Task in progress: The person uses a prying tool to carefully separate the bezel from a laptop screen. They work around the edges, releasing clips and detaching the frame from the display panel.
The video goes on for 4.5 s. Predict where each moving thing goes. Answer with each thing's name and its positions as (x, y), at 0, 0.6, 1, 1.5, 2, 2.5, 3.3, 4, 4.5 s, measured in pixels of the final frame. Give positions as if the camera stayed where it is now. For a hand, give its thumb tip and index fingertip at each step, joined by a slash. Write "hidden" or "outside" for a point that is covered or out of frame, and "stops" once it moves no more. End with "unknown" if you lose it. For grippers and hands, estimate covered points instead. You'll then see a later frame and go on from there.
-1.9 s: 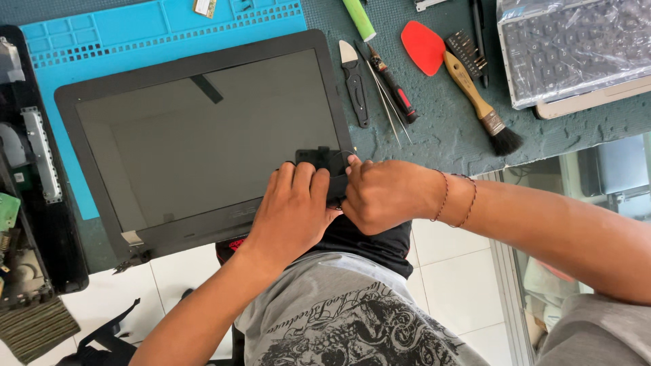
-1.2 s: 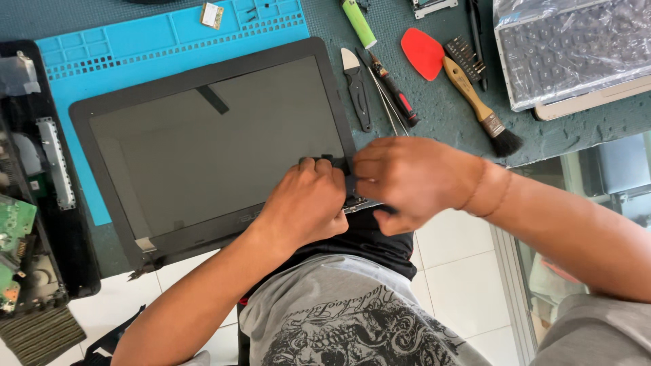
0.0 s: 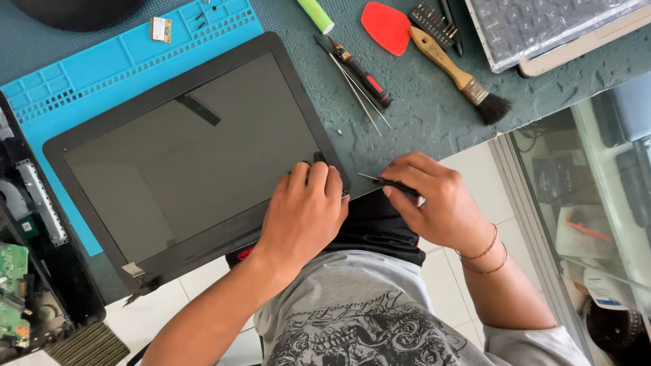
black laptop screen assembly: (193, 161) (203, 156) (209, 156) (209, 160) (204, 181) (197, 189) (180, 200) (167, 207) (153, 211)
black-handled prying tool with metal blade: (395, 185) (389, 190) (391, 185) (387, 184) (390, 201) (378, 217) (376, 203) (356, 201) (333, 207)
left hand: (348, 194)/(329, 175) (337, 188)/(338, 187) (329, 185)/(340, 196) (319, 189)/(335, 185) (294, 204)/(322, 195) (282, 210)/(315, 203) (268, 224)/(305, 211) (259, 241)/(294, 228) (242, 254)/(273, 250)
right hand: (388, 185)/(379, 175) (373, 194)/(374, 189) (375, 188)/(374, 186) (368, 190)/(370, 186) (366, 205)/(372, 200) (355, 209)/(359, 208) (343, 198)/(366, 190) (337, 212)/(344, 205) (321, 211)/(316, 204)

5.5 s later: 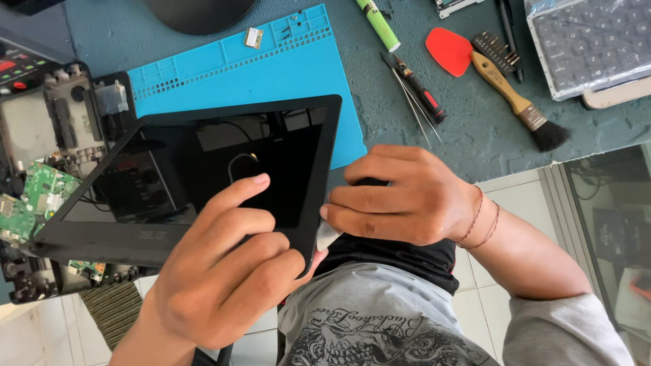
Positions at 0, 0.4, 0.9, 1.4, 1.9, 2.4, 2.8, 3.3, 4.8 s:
black laptop screen assembly: (203, 178) (187, 188) (197, 188) (211, 178) (197, 181) (192, 178) (232, 173) (241, 164) (176, 112)
black-handled prying tool with metal blade: (356, 195) (349, 211) (385, 206) (384, 220) (375, 227) (379, 225) (387, 227) (388, 181) (407, 202)
left hand: (315, 252)/(284, 266) (329, 259)/(303, 272) (331, 226)/(330, 240) (344, 253)/(312, 211) (321, 252)/(285, 215) (321, 244)/(295, 244) (311, 248)/(309, 263) (326, 238)/(320, 250) (314, 133)/outside
right hand: (331, 214)/(332, 212) (343, 227)/(334, 223) (350, 240)/(340, 215) (349, 229)/(340, 216) (343, 226)/(333, 212) (349, 223)/(338, 206) (355, 236)/(351, 221) (352, 190)/(372, 182) (348, 181)/(346, 169)

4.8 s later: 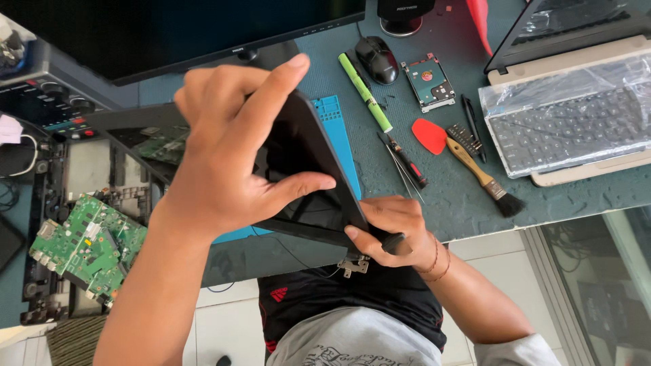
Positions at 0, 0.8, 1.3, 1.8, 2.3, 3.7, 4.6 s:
black laptop screen assembly: (249, 168) (288, 170) (295, 174) (294, 180) (285, 185) (283, 185) (278, 179)
black-handled prying tool with metal blade: (395, 243) (390, 220) (393, 221) (401, 217) (397, 218) (389, 221) (371, 226)
left hand: (337, 186)/(302, 66) (373, 194)/(368, 162) (383, 198)/(363, 191) (378, 193)/(362, 200) (374, 200)/(358, 212) (371, 201)/(358, 217) (356, 263)/(327, 234)
right hand: (351, 224)/(350, 216) (366, 213)/(369, 222) (365, 217)/(368, 226) (374, 214)/(384, 235) (374, 215)/(374, 238) (370, 220)/(377, 245) (350, 228)/(375, 237)

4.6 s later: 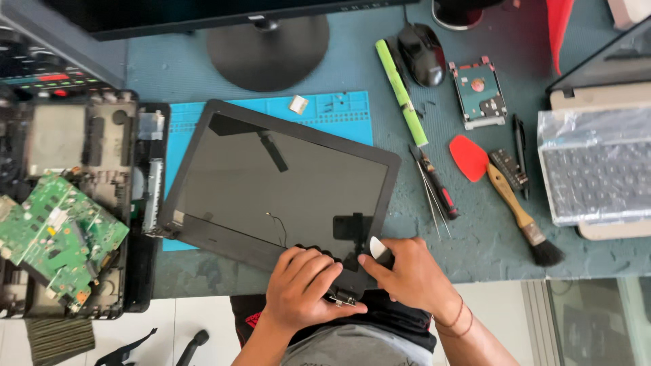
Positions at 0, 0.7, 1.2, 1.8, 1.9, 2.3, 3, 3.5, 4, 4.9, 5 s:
black-handled prying tool with metal blade: (387, 259) (410, 245) (402, 249) (397, 254) (395, 252) (396, 250) (398, 251) (402, 265) (399, 272) (401, 243) (401, 233)
left hand: (368, 312)/(337, 268) (377, 277)/(353, 248) (372, 250)/(358, 242) (370, 249)/(356, 242) (368, 252)/(356, 241) (375, 251)/(369, 235) (343, 290)/(336, 285) (361, 312)/(342, 307) (359, 322)/(340, 308) stops
right hand: (361, 257)/(390, 274) (412, 243)/(407, 238) (397, 248)/(389, 231) (393, 248)/(385, 233) (393, 248)/(385, 233) (395, 247)/(385, 231) (389, 245)/(384, 231) (390, 250)/(382, 232) (385, 249)/(377, 241) (385, 208)/(380, 215) (389, 196)/(384, 200)

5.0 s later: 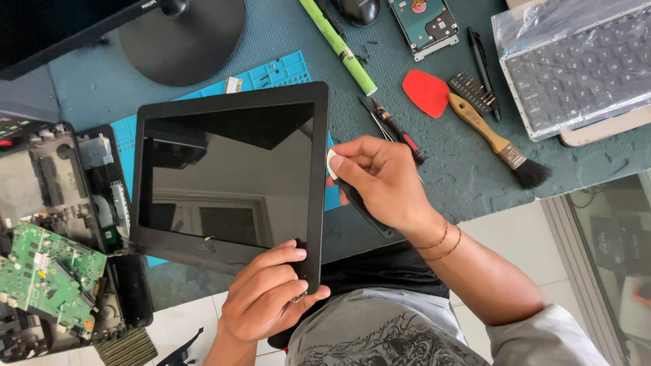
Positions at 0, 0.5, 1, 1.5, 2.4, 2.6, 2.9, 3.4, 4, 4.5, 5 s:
black laptop screen assembly: (226, 179) (222, 181) (221, 187) (225, 185) (222, 190) (223, 189) (224, 188) (225, 189) (226, 187) (218, 186) (223, 193)
black-handled prying tool with metal blade: (356, 195) (355, 208) (356, 226) (346, 226) (341, 231) (341, 230) (341, 227) (339, 220) (342, 219) (341, 223) (338, 238)
left hand: (326, 296)/(301, 288) (316, 306)/(289, 296) (316, 307)/(287, 296) (315, 307)/(286, 297) (314, 310)/(289, 298) (314, 311)/(288, 299) (316, 310)/(291, 298) (320, 307)/(291, 297) (326, 300)/(298, 293) (317, 314)/(287, 302) (319, 316)/(290, 304)
right hand: (333, 161)/(331, 165) (345, 210)/(324, 184) (343, 245)/(324, 226) (339, 239)/(323, 236) (341, 238)/(321, 240) (332, 238)/(320, 238) (330, 237)/(322, 236) (335, 230)/(328, 233) (338, 225)/(333, 232) (322, 241)/(323, 237) (320, 254)/(330, 254)

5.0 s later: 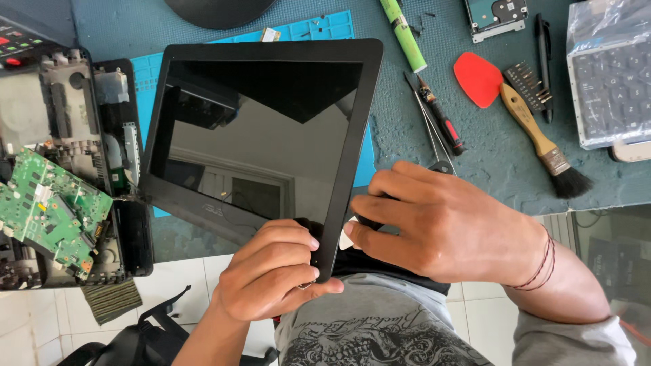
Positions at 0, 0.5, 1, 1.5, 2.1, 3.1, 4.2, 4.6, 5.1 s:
black laptop screen assembly: (256, 146) (258, 147) (250, 145) (247, 151) (244, 135) (254, 138) (264, 141) stops
black-handled prying tool with metal blade: (378, 213) (383, 227) (375, 239) (367, 221) (375, 238) (385, 233) (385, 279) (386, 278) (384, 260)
left hand: (342, 291)/(312, 274) (345, 285)/(318, 268) (336, 293)/(304, 273) (327, 295)/(293, 274) (328, 288)/(291, 265) (350, 267)/(322, 252) (354, 257)/(333, 248) (354, 250)/(335, 245) (346, 245)/(338, 245)
right hand: (356, 227)/(366, 228) (358, 240)/(363, 238) (339, 245)/(362, 245) (338, 238)/(351, 231) (366, 247)/(345, 238) (379, 245)/(359, 241) (375, 260)/(361, 230) (368, 250)/(352, 252) (370, 244)/(348, 223)

